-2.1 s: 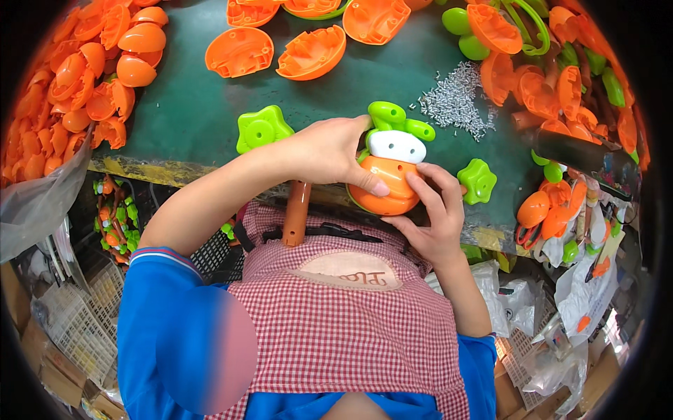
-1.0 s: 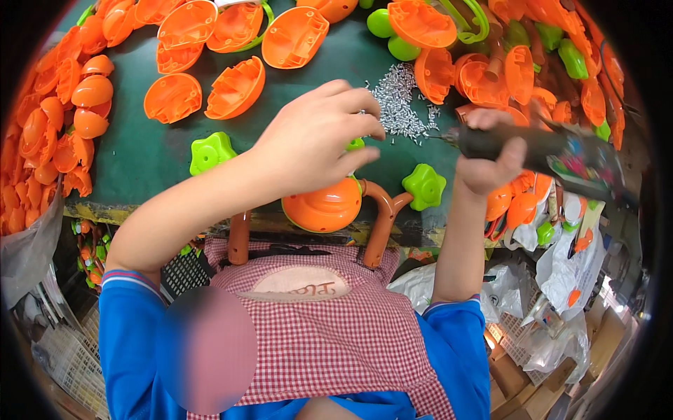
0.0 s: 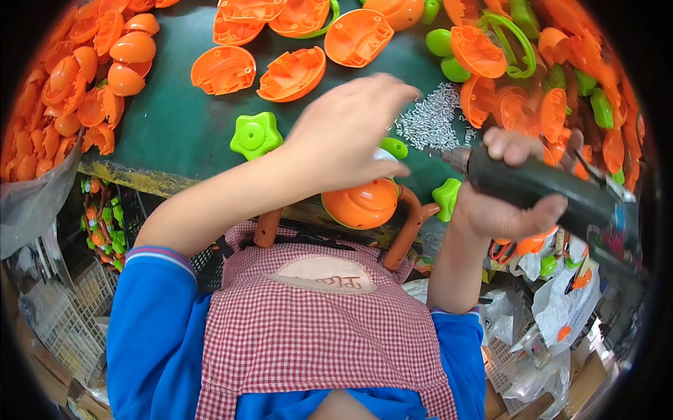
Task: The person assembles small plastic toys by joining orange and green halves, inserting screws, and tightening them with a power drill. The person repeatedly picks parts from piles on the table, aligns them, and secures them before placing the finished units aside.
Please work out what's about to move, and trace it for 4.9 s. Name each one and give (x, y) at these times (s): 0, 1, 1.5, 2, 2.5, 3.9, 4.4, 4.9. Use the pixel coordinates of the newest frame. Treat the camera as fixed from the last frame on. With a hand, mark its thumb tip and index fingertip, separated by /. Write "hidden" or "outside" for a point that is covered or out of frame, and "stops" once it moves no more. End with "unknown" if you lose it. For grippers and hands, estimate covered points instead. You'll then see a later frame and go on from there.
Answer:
black electric screwdriver: (547, 193) (467, 175) (493, 121) (544, 161) (552, 190) (531, 194) (531, 181) (563, 247)
assembled orange toy with brown handles: (361, 197) (369, 194) (371, 193) (367, 193) (367, 193) (385, 192) (368, 197) (368, 197)
left hand: (395, 165)/(409, 104) (375, 214)/(348, 126) (375, 184)/(357, 116) (408, 132)/(406, 123) (407, 144)/(412, 133) (393, 209)/(399, 173) (415, 148)/(415, 142) (415, 170)/(417, 160)
right hand: (567, 234)/(571, 128) (428, 222)/(418, 98) (475, 134)/(491, 70) (547, 185)/(554, 101) (550, 234)/(566, 120) (508, 206)/(534, 135) (508, 186)/(527, 128) (552, 288)/(587, 179)

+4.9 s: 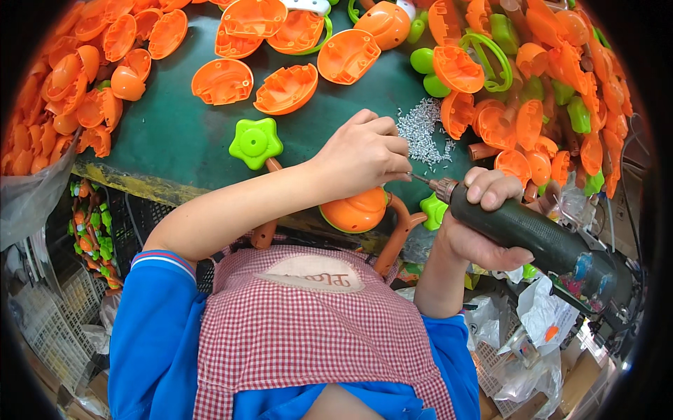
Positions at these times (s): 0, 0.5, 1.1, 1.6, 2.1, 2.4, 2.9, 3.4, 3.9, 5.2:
black electric screwdriver: (536, 240) (516, 259) (424, 308) (477, 249) (517, 159) (519, 184) (432, 238) (403, 217) (394, 195) (544, 226)
left hand: (398, 179)/(400, 169) (356, 217)/(384, 173) (352, 225)/(372, 187) (351, 223)/(370, 182) (378, 143)/(379, 133) (378, 163)/(381, 146) (355, 227)/(343, 164) (360, 225)/(348, 172) (355, 224)/(344, 174) outside
right hand: (529, 279)/(558, 180) (512, 312)/(545, 189) (387, 315)/(417, 195) (441, 275)/(434, 139) (518, 191)/(513, 86) (521, 232)/(523, 110) (414, 280)/(414, 122) (370, 243)/(387, 119) (390, 220)/(341, 123) (516, 210)/(531, 212)

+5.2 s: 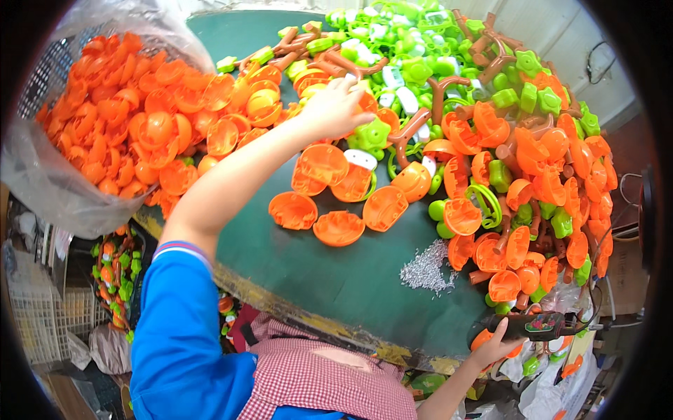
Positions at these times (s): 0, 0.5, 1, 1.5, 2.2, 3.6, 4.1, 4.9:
black electric screwdriver: (531, 327) (524, 303) stops
green ring with white eye piece: (406, 102) (410, 104) (416, 90) (345, 303) (363, 301) (373, 299) stops
brown branch handle with green star: (400, 139) (400, 139) (396, 144) (447, 174) (426, 336) (414, 328) stops
brown branch handle with green star: (352, 67) (352, 67) (352, 67) (352, 67) (352, 67) (352, 67) (365, 70) (301, 287)
left hand: (366, 119)/(360, 91) (393, 95)/(385, 96) (390, 94)/(389, 87) (336, 332)/(336, 325) (341, 338)/(346, 331) (347, 163)/(354, 157) (356, 69)/(355, 60) (311, 298)/(304, 283)
right hand: (508, 320)/(523, 319) (470, 310)/(478, 303) (405, 148)/(400, 139) (456, 172)/(463, 161) (417, 339)/(426, 328) (370, 334)/(370, 325) (365, 335)/(367, 328) (364, 338)/(367, 336)

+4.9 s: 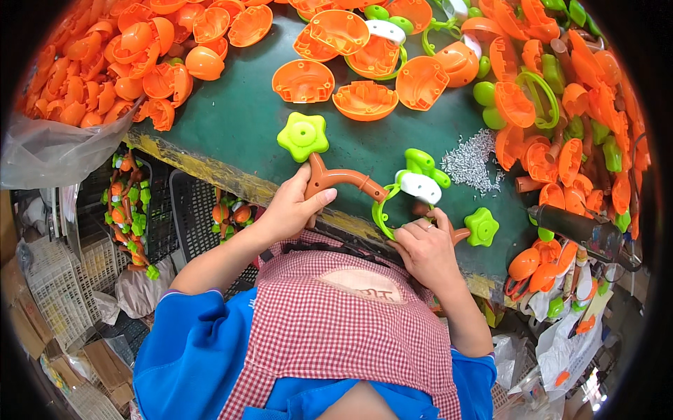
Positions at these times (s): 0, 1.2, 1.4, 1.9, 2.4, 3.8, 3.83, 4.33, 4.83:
brown branch handle with green star: (455, 235) (449, 234) (454, 232) (438, 217) (438, 217) (463, 233) (462, 234) (445, 238) (440, 237)
brown branch handle with green star: (321, 178) (348, 178) (348, 178) (348, 178) (348, 178) (334, 192) (333, 192) (326, 189) (326, 195)
orange back half-shell: (250, 25) (250, 21) (256, 2) (453, 237) (428, 224) (398, 217) (397, 217) (391, 214) (390, 215)
left hand: (333, 191)/(325, 174) (253, 45)/(255, 33) (263, 29)/(263, 20) (380, 198)/(399, 166) (408, 224)/(430, 190) (419, 176)/(408, 185) (419, 177)/(408, 186) (411, 188)/(396, 181) (409, 193)/(394, 179)
right hand: (398, 243)/(402, 240) (396, 236)/(393, 224) (398, 241)/(401, 224) (451, 240)/(461, 212) (444, 237)/(456, 211) (406, 223)/(401, 212) (408, 222)/(403, 211) (418, 241)/(422, 220) (450, 204)/(457, 197)

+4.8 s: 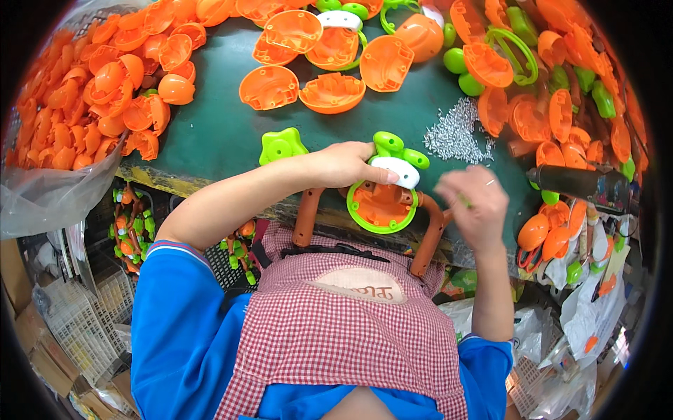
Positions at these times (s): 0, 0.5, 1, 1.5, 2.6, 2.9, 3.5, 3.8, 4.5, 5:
black electric screwdriver: (582, 185) (582, 185) (582, 185) (582, 185) (553, 173) (569, 210) (558, 204) (555, 194) (500, 150) (561, 171)
green ring with white eye piece: (389, 182) (387, 183) (393, 170) (393, 173) (405, 167) (420, 167) (420, 167) (420, 167) (408, 165) (410, 169)
brown branch handle with green star: (437, 218) (439, 212) (423, 260) (435, 209) (447, 216) (445, 215) (445, 215) (445, 215) (438, 242) (450, 221)
brown branch handle with green star: (312, 195) (310, 200) (312, 200) (311, 203) (323, 216) (320, 166) stops
orange face half-shell: (386, 63) (414, 136) (389, 199) (382, 207) (398, 199) (401, 203) stops
left hand: (395, 178)/(381, 167) (398, 177)/(382, 169) (397, 172)/(380, 169) (402, 189)/(384, 169) (391, 201)/(390, 149) (415, 185)/(425, 155) (424, 187)/(428, 176) (419, 194)/(424, 150) (407, 216)/(383, 149) (404, 214)/(384, 145)
right hand: (440, 182)/(445, 173) (424, 131)/(413, 121) (391, 226)/(399, 190) (389, 235)/(403, 189) (526, 163)/(541, 132) (573, 239)/(584, 149) (561, 247)/(577, 141) (561, 233)/(568, 131) (442, 170)/(465, 102) (526, 180)/(511, 106)

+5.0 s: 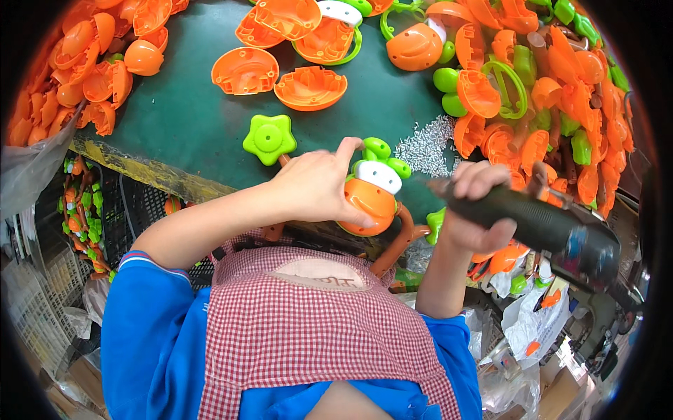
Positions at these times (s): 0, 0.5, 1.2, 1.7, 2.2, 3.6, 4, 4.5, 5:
black electric screwdriver: (531, 224) (533, 217) (518, 278) (493, 254) (517, 225) (481, 325) (447, 313) (456, 277) (513, 169)
green ring with white eye piece: (376, 176) (380, 184) (382, 176) (385, 178) (403, 174) (385, 174) (388, 175) (388, 173) (385, 178)
brown branch handle with green star: (408, 231) (408, 229) (402, 235) (396, 250) (410, 232) (396, 244) (386, 263) (394, 259) (410, 230)
brown branch handle with green star: (285, 164) (277, 212) (288, 174) (293, 174) (296, 172) (293, 162) (296, 165) (293, 165) (285, 211)
left hand: (366, 221)/(355, 148) (423, 172)/(421, 164) (367, 228)/(391, 196) (371, 231)/(392, 199) (398, 199)/(407, 183) (351, 223)/(388, 198) (355, 224)/(389, 198) (357, 227)/(382, 193) (395, 144)/(396, 138)
right hand: (495, 221)/(497, 146) (519, 216)/(538, 166) (482, 295)/(515, 202) (444, 267)/(468, 188) (490, 218)/(505, 178) (460, 334)/(502, 223) (392, 289)/(437, 200) (425, 287)/(445, 176) (490, 166)/(467, 129)

